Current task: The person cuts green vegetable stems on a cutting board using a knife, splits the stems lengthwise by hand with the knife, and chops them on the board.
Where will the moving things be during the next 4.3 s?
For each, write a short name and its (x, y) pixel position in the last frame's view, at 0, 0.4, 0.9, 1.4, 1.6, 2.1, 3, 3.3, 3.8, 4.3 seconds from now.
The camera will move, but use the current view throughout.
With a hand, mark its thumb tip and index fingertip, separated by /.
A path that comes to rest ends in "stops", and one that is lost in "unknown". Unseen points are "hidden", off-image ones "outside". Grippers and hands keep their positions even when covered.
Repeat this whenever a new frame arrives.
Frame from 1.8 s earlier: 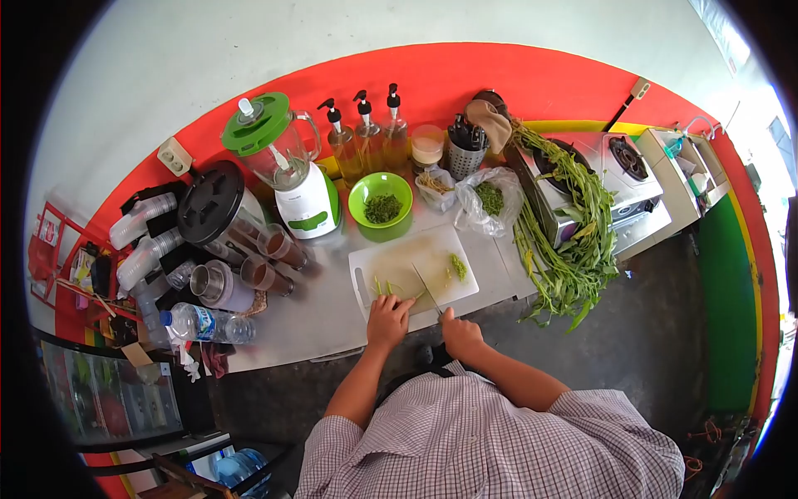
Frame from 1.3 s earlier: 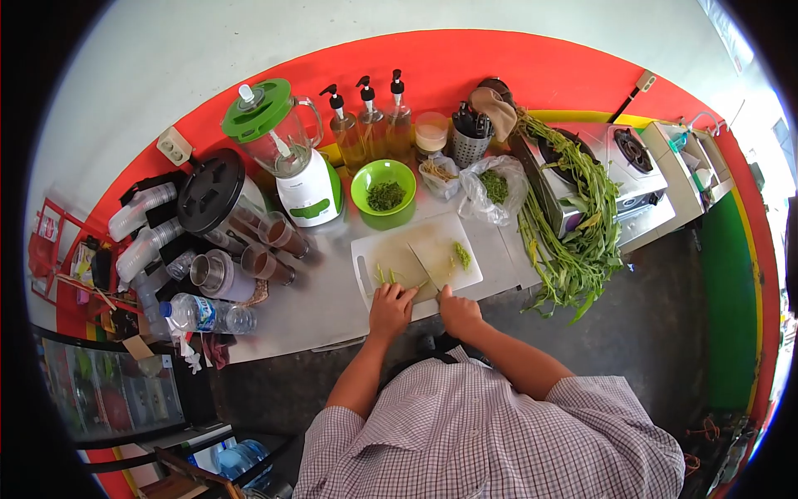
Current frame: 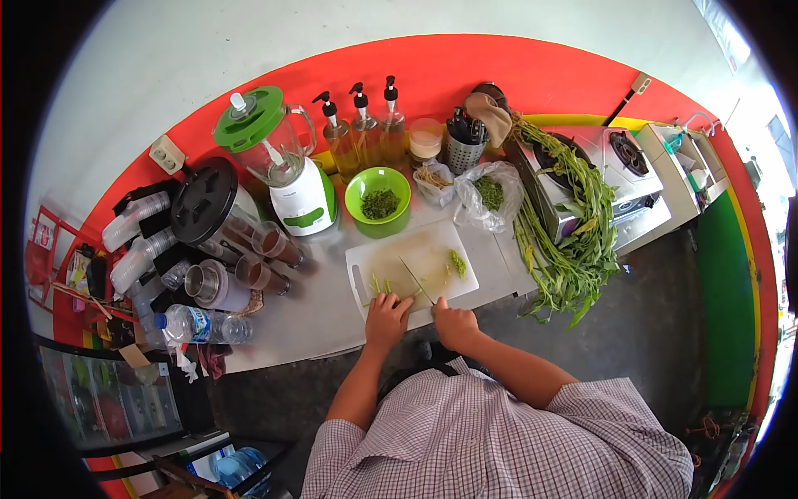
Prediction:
kitchen knife: (421, 287) (419, 286) (417, 282) (417, 283) (416, 284) (416, 283) (437, 278) (453, 271) (444, 285) (439, 296)
thin green vegetable stem: (418, 293) (418, 292) (418, 291) (417, 292) (418, 291) (416, 291) (427, 286) (435, 277) (431, 283) (427, 289)
left hand: (406, 309)/(413, 298) (404, 309)/(409, 297) (406, 309)/(412, 297) (404, 309)/(410, 296) (405, 308)/(411, 295) (404, 308)/(410, 296) (414, 301)/(419, 292) (425, 286)/(431, 280) (423, 290)/(428, 286) (419, 294)/(423, 290)
right hand: (445, 326)/(446, 308) (440, 325)/(444, 310) (440, 323)/(444, 309) (441, 328)/(443, 308) (441, 327)/(443, 307) (440, 327)/(441, 310) (454, 315)/(459, 304) (465, 311)/(471, 299) (446, 324)/(452, 317) (439, 331)/(446, 328)

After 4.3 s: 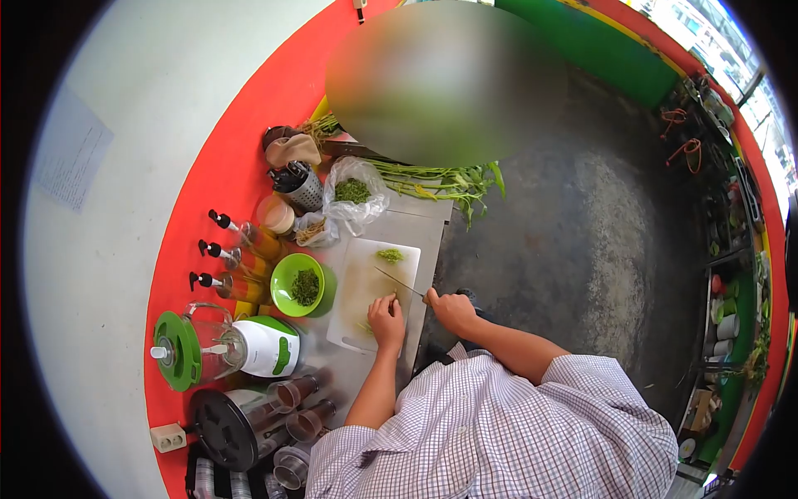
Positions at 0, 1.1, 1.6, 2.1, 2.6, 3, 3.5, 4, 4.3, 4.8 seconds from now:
kitchen knife: (407, 287) (393, 261) (385, 275) (389, 277) (394, 275) (396, 276) (390, 277) stops
left hand: (395, 302)/(395, 297) (396, 299)/(392, 300) (390, 288)/(387, 288) stops
right hand: (436, 304)/(437, 297) (433, 272)/(429, 262) (427, 287)/(422, 272) (434, 282)/(425, 273) (441, 276)/(431, 268) (440, 278)/(428, 267) (439, 276)/(421, 262) stops

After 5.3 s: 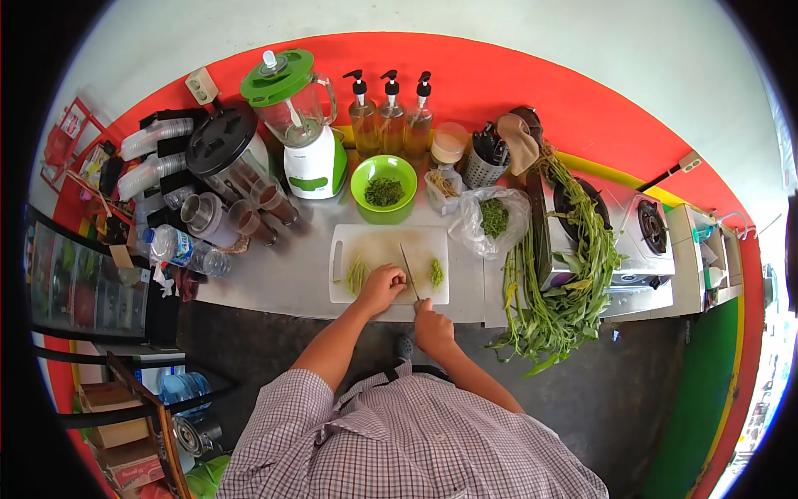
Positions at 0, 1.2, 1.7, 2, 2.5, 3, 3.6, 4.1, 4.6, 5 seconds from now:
right hand: (423, 327)/(432, 306) (418, 336)/(427, 319) (417, 329)/(425, 320) (418, 336)/(424, 322) (418, 330)/(428, 311) (415, 334)/(427, 316) (415, 335)/(423, 319) (411, 333)/(421, 315) stops

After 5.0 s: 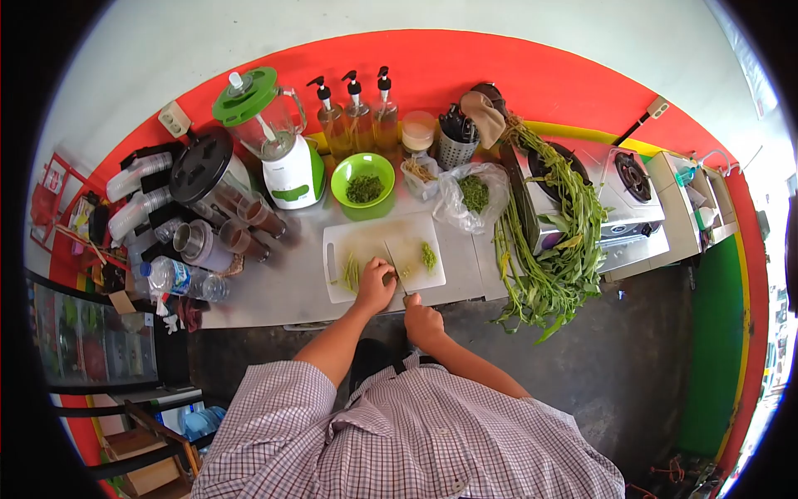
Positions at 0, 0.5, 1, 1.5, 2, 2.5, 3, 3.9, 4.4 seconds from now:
kitchen knife: (397, 272) (396, 269) (396, 268) (415, 263) (412, 262) (412, 266) (413, 275) (430, 272) (417, 262)
thin green vegetable stem: hidden hidden hidden hidden (335, 283) (349, 290) (391, 270) (401, 276) (405, 275)
left hand: (394, 279)/(393, 274) (393, 279)/(391, 273) (389, 282)/(387, 270) (381, 272)/(379, 262) (330, 289)/(329, 278) (339, 296)/(337, 292) (381, 274)/(379, 270) (389, 282)/(389, 279) (398, 277)/(395, 271)
right hand: (411, 321)/(419, 304) (409, 319)/(417, 302) (413, 311)/(418, 303) (429, 307)/(436, 291) (425, 311)/(435, 289) (423, 315)/(433, 293) (428, 311)/(437, 297) (455, 298)/(465, 289) (435, 297)/(448, 292)

